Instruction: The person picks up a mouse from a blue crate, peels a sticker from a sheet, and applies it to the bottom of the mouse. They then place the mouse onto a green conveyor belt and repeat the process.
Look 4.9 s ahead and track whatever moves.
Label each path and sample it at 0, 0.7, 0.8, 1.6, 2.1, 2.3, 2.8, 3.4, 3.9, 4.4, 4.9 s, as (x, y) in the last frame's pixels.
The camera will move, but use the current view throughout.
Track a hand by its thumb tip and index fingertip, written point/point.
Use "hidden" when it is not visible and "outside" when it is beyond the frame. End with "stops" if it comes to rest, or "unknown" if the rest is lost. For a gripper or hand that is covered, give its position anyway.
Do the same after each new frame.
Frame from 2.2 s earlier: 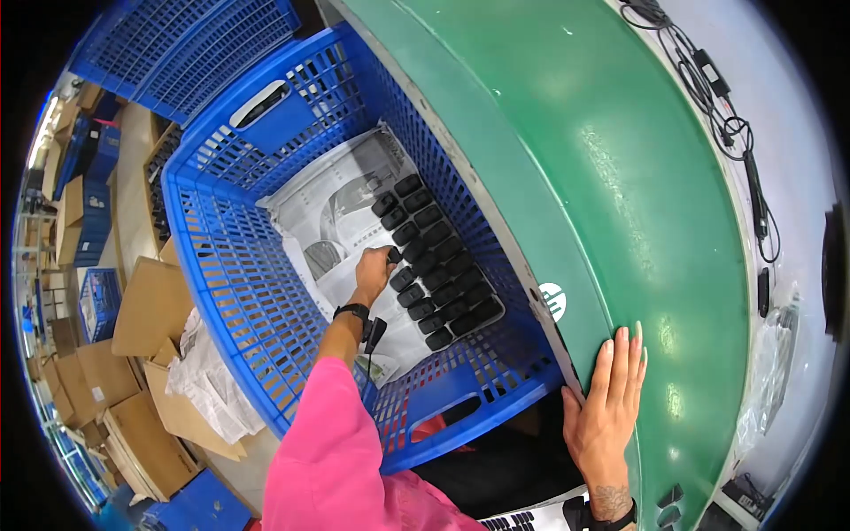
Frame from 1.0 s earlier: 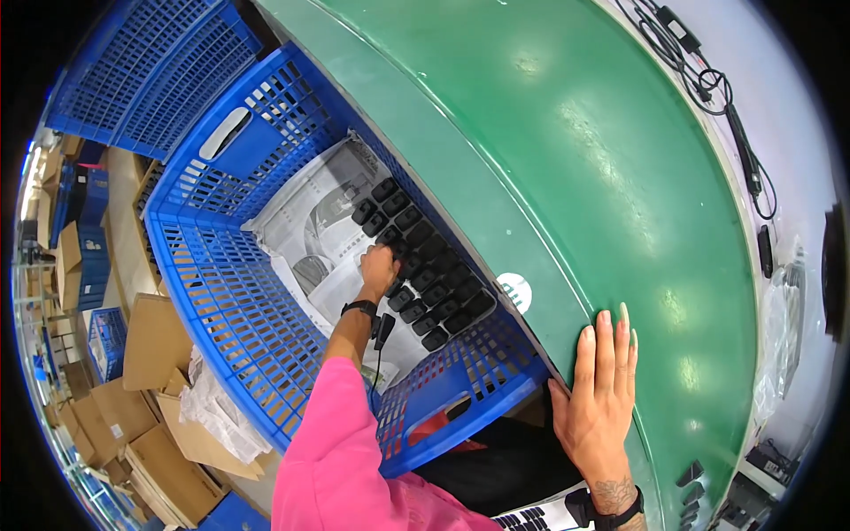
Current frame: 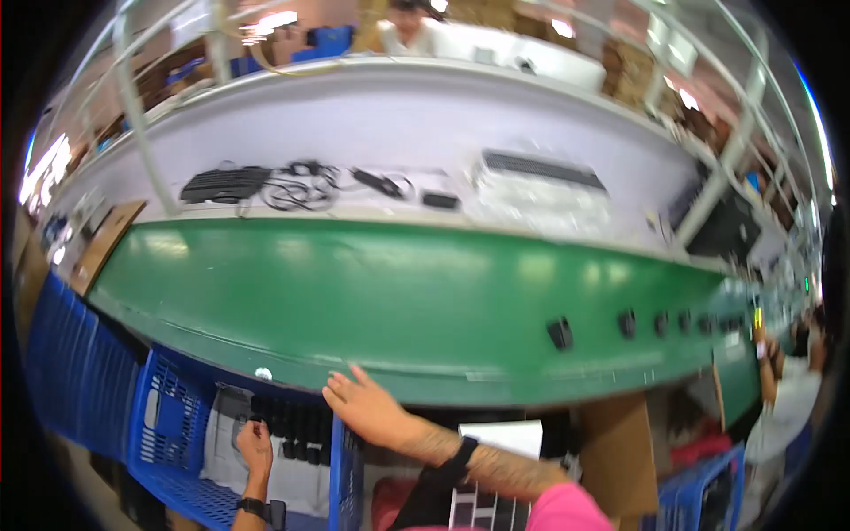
black mouse with grey underside: (559, 333) (466, 476) (462, 482) (481, 490) (502, 502) (513, 508) (512, 509) (509, 509) (505, 501) (490, 485) (504, 466)
black strip sticker: hidden hidden hidden hidden (525, 496) (525, 498) (521, 499) (517, 498) (514, 490) (496, 478) (507, 451)
left hand: (265, 425)/(263, 431) (493, 497)/(473, 462) (491, 503)/(473, 468) (496, 488)/(491, 467) (515, 502)/(512, 478) (521, 512)/(522, 483) (523, 512)/(518, 486) (521, 510)/(517, 484) (517, 504)/(512, 478) (504, 491)/(502, 470) (516, 471)/(511, 449)
right hand: (351, 402)/(332, 378) (508, 477)/(498, 466) (496, 492)/(489, 482) (512, 505)/(516, 499) (542, 494)/(541, 495) (543, 495)/(541, 495) (539, 495)/(538, 496) (535, 494)/(534, 494) (529, 488)/(529, 488) (513, 473)/(510, 475) (537, 457)/(527, 460)

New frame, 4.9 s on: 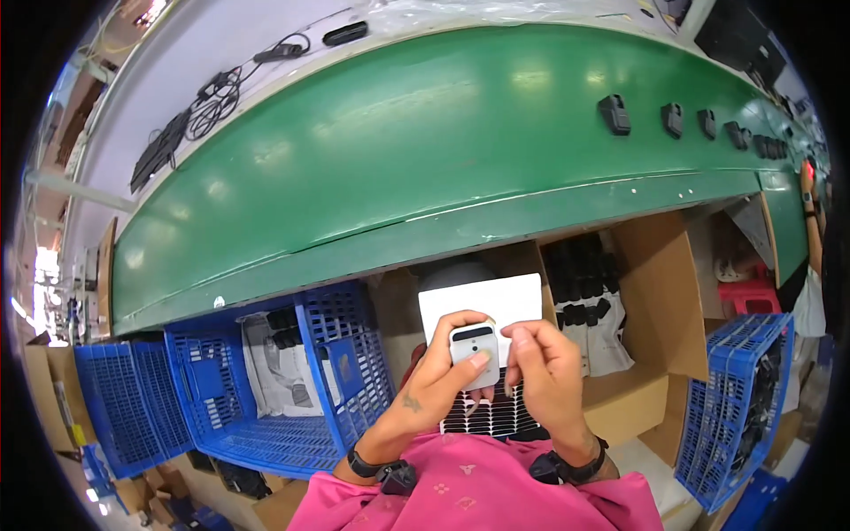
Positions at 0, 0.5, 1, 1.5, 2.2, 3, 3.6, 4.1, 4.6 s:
black mouse with grey underside: (474, 354) (467, 383) (453, 439) (432, 400) (426, 417) (435, 384) (452, 396) (441, 401) (444, 398)
black strip sticker: (471, 333) (462, 363) hidden hidden hidden hidden hidden hidden hidden
black strip sticker: hidden hidden hidden hidden hidden (435, 342) (459, 382) (446, 396) (446, 392)
left hand: (483, 365)/(482, 328) (476, 380)/(475, 349) (453, 447)/(449, 407) (425, 400)/(437, 388) (423, 422)/(434, 397) (446, 403)/(443, 365) (448, 406)/(448, 370) stops
right hand: (516, 340)/(505, 342) (488, 364)/(489, 363) (464, 445)/(469, 424) (454, 404)/(445, 389) (448, 392)/(448, 383) (451, 357)/(454, 348) (477, 383)/(478, 386) (465, 392)/(470, 396) (463, 392)/(471, 391)

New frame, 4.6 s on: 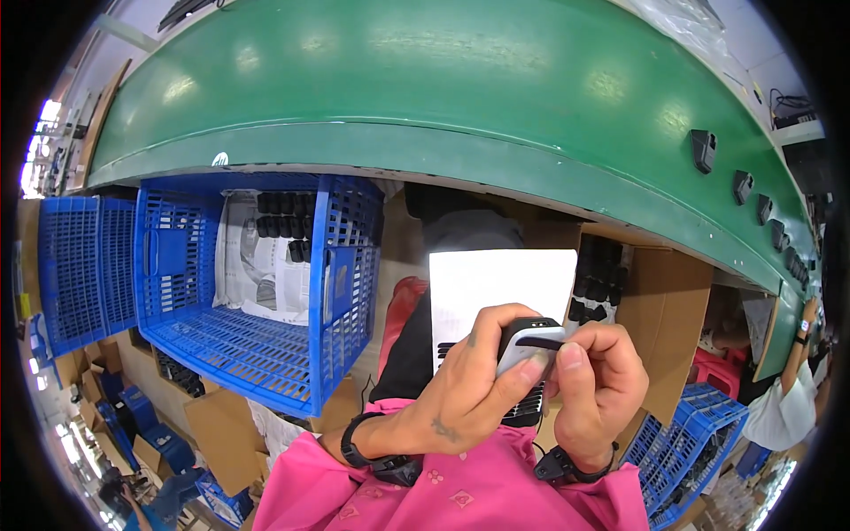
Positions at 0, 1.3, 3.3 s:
black mouse with grey underside: (529, 349) (520, 348) (281, 265)
black strip sticker: (538, 342) (529, 318) hidden
left hand: (535, 364)/(531, 318) (489, 330)/(527, 309) (287, 261)/(271, 260)
right hand: (565, 349)/(568, 350) (563, 313)/(549, 317) (337, 177)/(309, 133)

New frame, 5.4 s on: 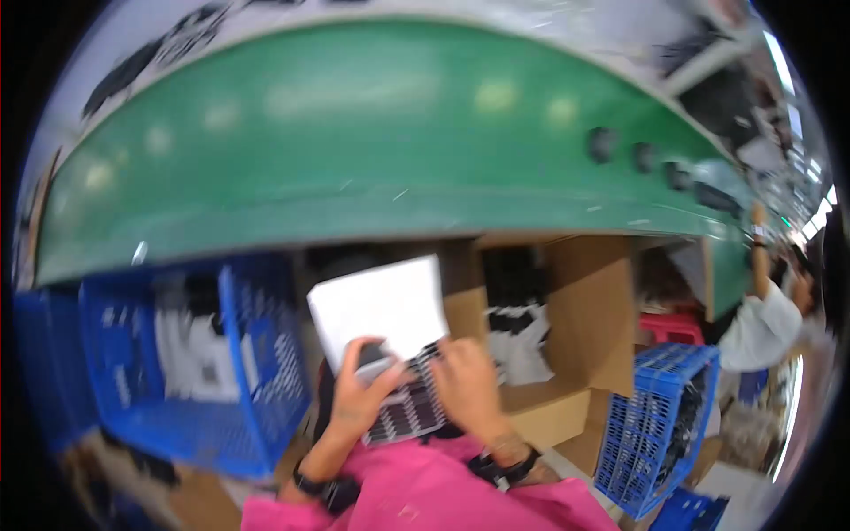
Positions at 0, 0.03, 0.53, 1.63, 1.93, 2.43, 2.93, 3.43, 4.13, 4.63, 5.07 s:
black mouse with grey underside: (376, 362) (368, 364) (367, 360) (412, 393) (412, 391) (407, 392) (399, 393) (371, 378) (384, 421) (368, 432) (327, 371)
black strip sticker: hidden hidden hidden (405, 390) (401, 389) (394, 387) (392, 390) (367, 363) hidden hidden (349, 393)
left hand: (397, 370)/(383, 344) (392, 369)/(378, 345) (378, 351)/(365, 327) (418, 403)/(409, 360) (416, 404)/(406, 359) (412, 403)/(400, 358) (409, 406)/(394, 358) (373, 378)/(365, 340) (378, 416)/(376, 366) (380, 448)/(385, 402) (328, 380)/(342, 353)
right hand: (441, 363)/(448, 344) (434, 363)/(440, 346) (425, 349)/(432, 349) (432, 384)/(434, 381) (426, 385)/(432, 382) (418, 384)/(423, 380) (410, 387)/(419, 381) (388, 406)/(397, 394) (407, 429)/(413, 419) (403, 426)/(403, 411) (410, 370)/(406, 350)

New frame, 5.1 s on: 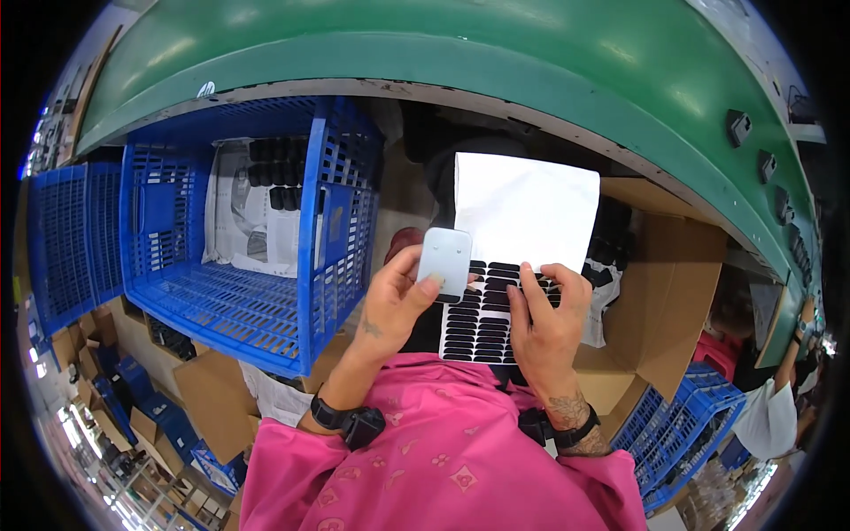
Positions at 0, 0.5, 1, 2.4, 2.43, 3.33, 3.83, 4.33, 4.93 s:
black mouse with grey underside: (444, 264) (419, 260) (517, 326) (532, 326) (533, 326) (506, 312) (387, 263) (230, 194) (278, 200)
black strip sticker: (448, 299) hidden hidden hidden hidden (506, 355) hidden hidden hidden
black strip sticker: hidden hidden (550, 341) (540, 318) (540, 318) (509, 277) hidden hidden hidden
left hand: (435, 276)/(449, 248) (427, 278)/(419, 237) (524, 361)/(525, 285) (541, 347)/(538, 284) (541, 347)/(538, 283) (512, 313)/(517, 267) (410, 342)/(341, 230) (242, 188)/(240, 193) (284, 195)/(276, 206)
right hand: (521, 290)/(529, 266) (514, 291)/(522, 290) (583, 343)/(587, 337) (576, 321)/(579, 309) (576, 320)/(578, 308) (572, 263)/(556, 267) (403, 191)/(405, 215) (296, 93)/(246, 55) (333, 88)/(270, 58)

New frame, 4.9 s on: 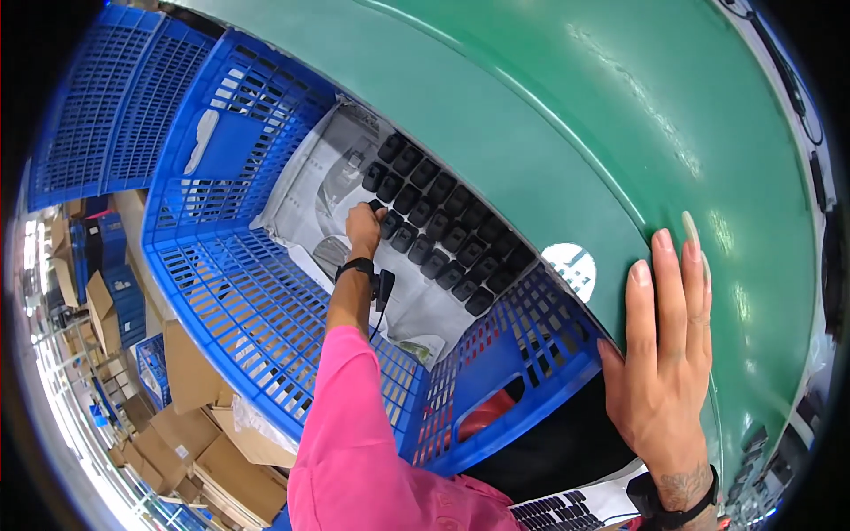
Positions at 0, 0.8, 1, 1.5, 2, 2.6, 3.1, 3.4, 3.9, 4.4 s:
black mouse with grey underside: (754, 439) (754, 439) (757, 433) (594, 513) (592, 480) (594, 487) outside stops
left hand: (388, 210)/(370, 212) (381, 318)/(378, 298) (541, 476)/(552, 457) (600, 530)/(616, 501) (593, 497)/(610, 472) (598, 500)/(612, 473) outside outside stops
right hand: (633, 344)/(641, 261) (751, 426)/(768, 427) (758, 427)/(767, 429) (588, 527)/(621, 515) (576, 502)/(590, 496) (595, 521)/(597, 521) outside stops

